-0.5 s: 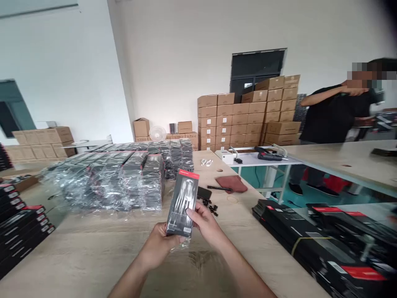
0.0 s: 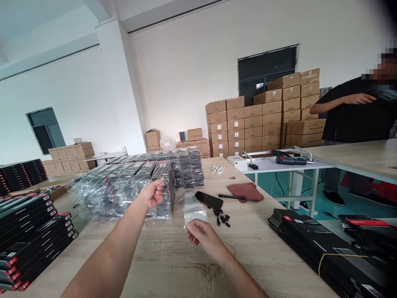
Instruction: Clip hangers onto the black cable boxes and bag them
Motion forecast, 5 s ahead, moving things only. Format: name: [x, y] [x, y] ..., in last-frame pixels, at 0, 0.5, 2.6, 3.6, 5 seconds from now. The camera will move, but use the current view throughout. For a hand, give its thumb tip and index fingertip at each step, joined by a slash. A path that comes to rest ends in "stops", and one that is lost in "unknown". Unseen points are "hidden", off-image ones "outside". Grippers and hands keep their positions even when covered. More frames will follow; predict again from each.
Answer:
black cable box: hidden hidden [170, 255] [176, 267] [176, 269]
clear plastic bag: hidden hidden hidden [188, 211] [184, 223]
left hand: [165, 177]/[161, 184] [134, 191]/[145, 201] [169, 225]/[176, 228] [176, 240]/[181, 237] [180, 236]/[182, 240]
right hand: [188, 223]/[188, 232] [185, 233]/[189, 241] unknown

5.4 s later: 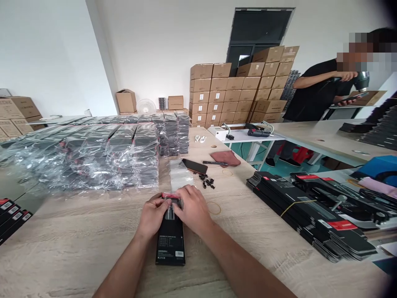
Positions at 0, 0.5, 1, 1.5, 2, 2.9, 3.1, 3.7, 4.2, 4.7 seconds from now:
black cable box: [171, 230] [169, 229] [168, 246] [169, 244] [170, 233] [171, 225] [171, 215] [173, 201] [172, 201] [197, 187]
clear plastic bag: [177, 186] [178, 186] [186, 184] [182, 185] [181, 183] [180, 180] [175, 174] [173, 196] [172, 201] [195, 193]
left hand: [171, 199]/[173, 205] [170, 199]/[171, 205] [172, 217]/[172, 194] [176, 216]/[168, 196] [173, 207]/[173, 196] [170, 200]/[169, 192] [167, 195]/[165, 187] [168, 220]/[167, 211] [170, 219]/[169, 206] [184, 207]/[183, 218]
right hand: [180, 199]/[179, 195] [186, 195]/[183, 191] [201, 184]/[198, 185] [184, 195]/[181, 197] [188, 193]/[187, 193] [189, 195]/[186, 197] [185, 189]/[186, 192] [180, 217]/[176, 204] [177, 212]/[173, 195] [203, 177]/[199, 178]

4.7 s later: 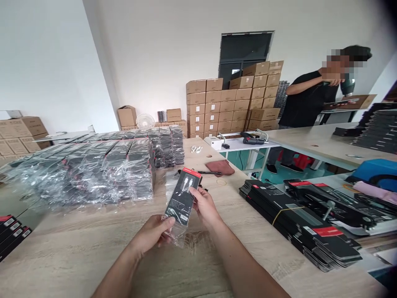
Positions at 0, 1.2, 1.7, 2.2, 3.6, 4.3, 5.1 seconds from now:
black cable box: [184, 196] [184, 166] [164, 177] [161, 182] stops
clear plastic bag: [182, 203] [184, 168] [164, 179] [161, 183] stops
black cable box: hidden hidden hidden hidden [157, 238] [172, 245] [173, 248]
stack of clear plastic bags: [172, 183] [193, 187] [192, 181] [190, 184] stops
left hand: [172, 216]/[173, 228] [184, 174]/[182, 178] [163, 184]/[163, 186] [126, 210]/[129, 210] [161, 203]/[174, 212] [168, 219]/[170, 205] [169, 223]/[171, 211]
right hand: [191, 187]/[189, 188] [194, 189]/[191, 193] [193, 188]/[190, 193] [185, 192]/[184, 193] [178, 201]/[177, 199] [189, 179]/[193, 182] unknown

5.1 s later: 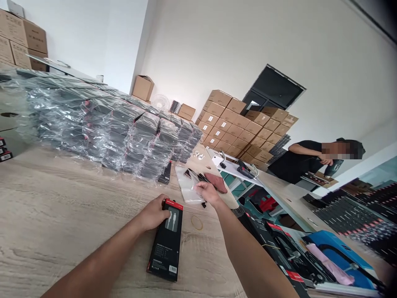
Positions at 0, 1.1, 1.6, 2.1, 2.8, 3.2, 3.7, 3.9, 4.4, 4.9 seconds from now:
black cable box: [167, 239] [167, 242] [167, 241] [167, 240] [168, 237] [167, 236] [165, 232] [165, 233] [166, 235] [162, 250]
clear plastic bag: hidden [197, 177] [202, 166] [182, 186] [178, 193] [177, 194] [177, 193] [176, 192] [176, 191] [187, 187]
left hand: [169, 214]/[173, 204] [172, 216]/[177, 206] [171, 216]/[176, 202] [177, 201]/[176, 211] [177, 206]/[177, 209] [177, 209]/[169, 213] [174, 206]/[169, 210] [173, 207]/[173, 210] [171, 205]/[175, 209] [173, 225]/[175, 203]

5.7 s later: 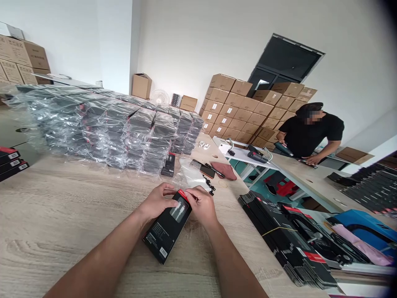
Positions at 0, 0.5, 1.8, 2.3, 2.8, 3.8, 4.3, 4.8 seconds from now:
black cable box: [168, 225] [168, 219] [178, 188] [177, 190] [193, 186] [172, 161] stops
clear plastic bag: [191, 178] [188, 180] [179, 184] [177, 190] [190, 193] [171, 163] stops
black cable box: hidden hidden hidden hidden hidden hidden outside [159, 212]
left hand: [179, 204]/[176, 189] [175, 197]/[178, 188] [171, 203]/[168, 197] [171, 200]/[169, 195] [187, 210]/[180, 212] [152, 181]/[154, 184] outside [165, 215]/[165, 203]
right hand: [187, 192]/[183, 192] [192, 192]/[192, 196] [178, 205]/[178, 194] [177, 204]/[177, 191] [205, 181]/[202, 180] [189, 191]/[184, 190] [179, 193]/[175, 194] [186, 195]/[182, 183]

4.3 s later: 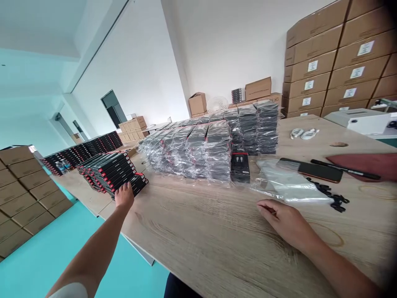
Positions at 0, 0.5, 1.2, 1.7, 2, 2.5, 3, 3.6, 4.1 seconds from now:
black cable box: [133, 184] [227, 217] [229, 222] [240, 230] [244, 235] [248, 241] [249, 252] [279, 245] [256, 261]
clear plastic bag: hidden hidden hidden [274, 183] [273, 180] [279, 184] [285, 185] [361, 182] hidden
left hand: [135, 192]/[134, 182] [232, 220]/[233, 211] [230, 187]/[248, 197] [243, 196]/[248, 198] [248, 202]/[249, 200] [249, 208]/[250, 198] [266, 222]/[267, 202] [299, 221]/[294, 196] [278, 228]/[280, 212]
right hand: [257, 205]/[254, 206] [260, 204]/[254, 191] [293, 189]/[286, 189] [282, 190]/[280, 192] [265, 186]/[268, 190] [290, 182]/[288, 186] [310, 201]/[308, 206] outside/[384, 196] unknown

